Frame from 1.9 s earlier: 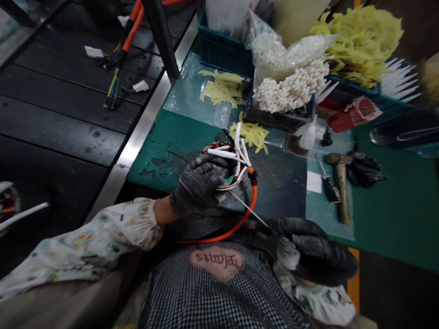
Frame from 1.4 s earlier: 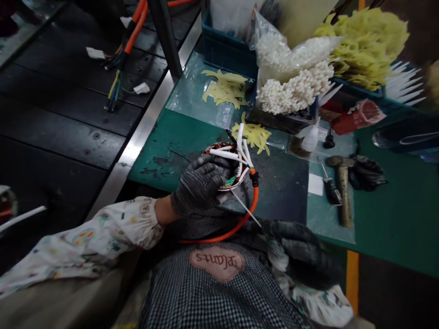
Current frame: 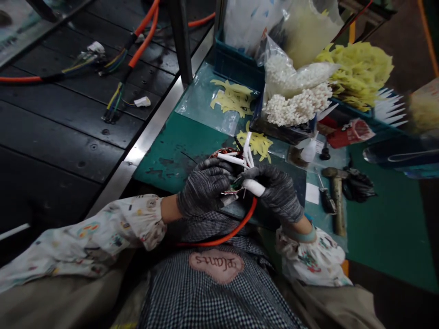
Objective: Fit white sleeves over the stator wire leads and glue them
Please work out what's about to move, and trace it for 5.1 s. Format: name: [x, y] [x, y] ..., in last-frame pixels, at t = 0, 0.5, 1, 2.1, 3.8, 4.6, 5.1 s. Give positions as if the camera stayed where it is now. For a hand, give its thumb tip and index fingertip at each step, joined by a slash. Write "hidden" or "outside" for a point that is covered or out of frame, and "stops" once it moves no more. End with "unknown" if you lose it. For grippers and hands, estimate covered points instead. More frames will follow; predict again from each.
wound stator with orange cable and white sleeves: [230, 171] [230, 171] [231, 171] [224, 174] [222, 170] [218, 170] [217, 170]
white cable tie: [244, 193] [236, 194] [229, 193] [255, 173] [247, 158] stops
white cable tie: hidden hidden hidden hidden [232, 210] [223, 194] [224, 192]
left hand: [237, 193]/[235, 188] [236, 190]/[235, 187] [237, 191]/[237, 188] [213, 189]/[211, 189] [226, 189]/[217, 186] [223, 191]/[223, 184] [223, 192]/[223, 186]
right hand: [240, 182]/[240, 180] [235, 184]/[235, 182] [237, 203]/[226, 203] [233, 146]/[234, 125] [256, 260]/[241, 244] [229, 170]/[218, 171] [226, 182]/[221, 181]

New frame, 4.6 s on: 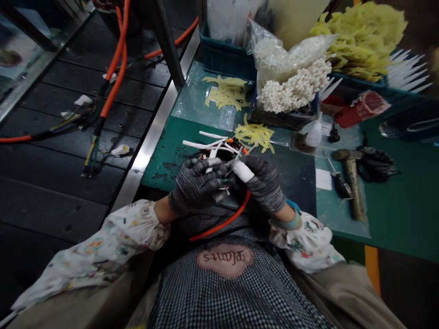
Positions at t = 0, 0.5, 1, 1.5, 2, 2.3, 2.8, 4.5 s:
wound stator with orange cable and white sleeves: [219, 166] [219, 167] [223, 165] [217, 164] [222, 166] [229, 179] [227, 191] [253, 172]
white cable tie: [248, 152] [248, 152] [244, 152] [240, 151] [255, 173] [267, 190] [269, 204] [283, 191]
white cable tie: [227, 190] [228, 188] [223, 190] [217, 192] [222, 188] [230, 222] [232, 229] [248, 211]
small white glue bottle: [314, 133] [314, 133] [314, 133] [314, 133] [309, 162] [245, 205] [246, 211] [323, 168]
left hand: [227, 187]/[226, 180] [227, 188]/[227, 182] [229, 189]/[226, 183] [190, 183]/[190, 157] [229, 156]/[225, 143] [229, 178]/[235, 153] [222, 197]/[235, 176] [288, 160]/[271, 153]
right hand: [229, 166]/[220, 168] [228, 178]/[223, 177] [227, 193]/[216, 193] [318, 134]/[327, 128] [298, 165]/[299, 164] [243, 210]/[240, 196] [240, 213]/[235, 201] [323, 170]/[317, 164]

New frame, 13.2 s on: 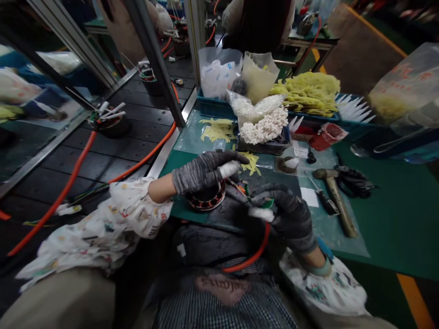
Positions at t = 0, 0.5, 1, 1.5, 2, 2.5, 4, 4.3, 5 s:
curved green circuit board: [264, 203] [265, 167] [254, 184] [245, 198] [237, 211] [241, 227] hidden [242, 178] hidden
left hand: [243, 169]/[248, 165] [231, 194]/[241, 185] [223, 187]/[233, 178] [218, 179]/[232, 174] [227, 180]/[236, 167] [217, 159]/[221, 142] [207, 216]/[214, 200] [204, 204]/[216, 200] [201, 199]/[208, 168]
right hand: [247, 203]/[250, 200] [258, 168]/[254, 168] unknown

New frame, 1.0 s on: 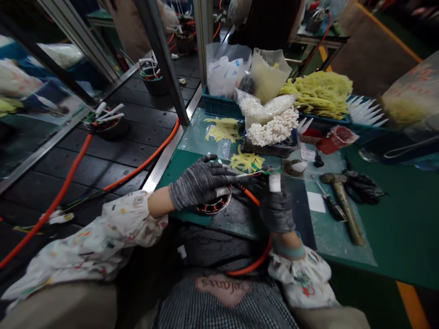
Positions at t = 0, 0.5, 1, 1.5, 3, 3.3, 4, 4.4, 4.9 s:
wound stator with orange cable and white sleeves: [212, 196] [212, 196] [212, 196] [212, 196] [215, 191] [215, 191] [214, 188] [215, 211] [219, 212]
curved green circuit board: [262, 188] [252, 202] [242, 215] [247, 233] hidden [249, 181] hidden hidden hidden
left hand: [229, 189]/[239, 180] [223, 181]/[239, 176] [233, 183]/[243, 168] [223, 160]/[228, 142] [211, 218]/[218, 203] [208, 206]/[221, 203] [205, 201]/[214, 169] [207, 230]/[216, 192] [217, 225]/[224, 193]

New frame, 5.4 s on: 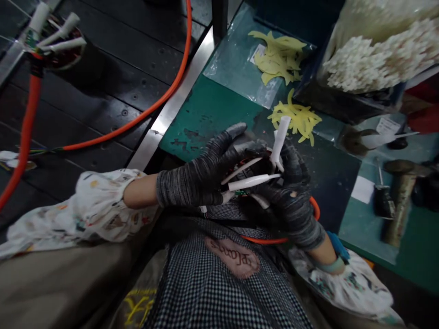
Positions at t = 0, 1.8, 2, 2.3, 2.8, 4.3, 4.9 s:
wound stator with orange cable and white sleeves: [248, 174] [251, 138] [256, 137] [255, 137] stops
curved green circuit board: [241, 193] hidden [254, 154] [255, 153] [255, 156] hidden [258, 155]
white cable tie: hidden hidden hidden hidden [304, 180] [265, 166] [253, 163]
right hand: [248, 181]/[271, 145] [261, 143]/[255, 136] [313, 129]/[316, 114] [354, 92]/[370, 81] [427, 148]/[428, 144] [265, 147]/[260, 145] [252, 168]/[252, 171]

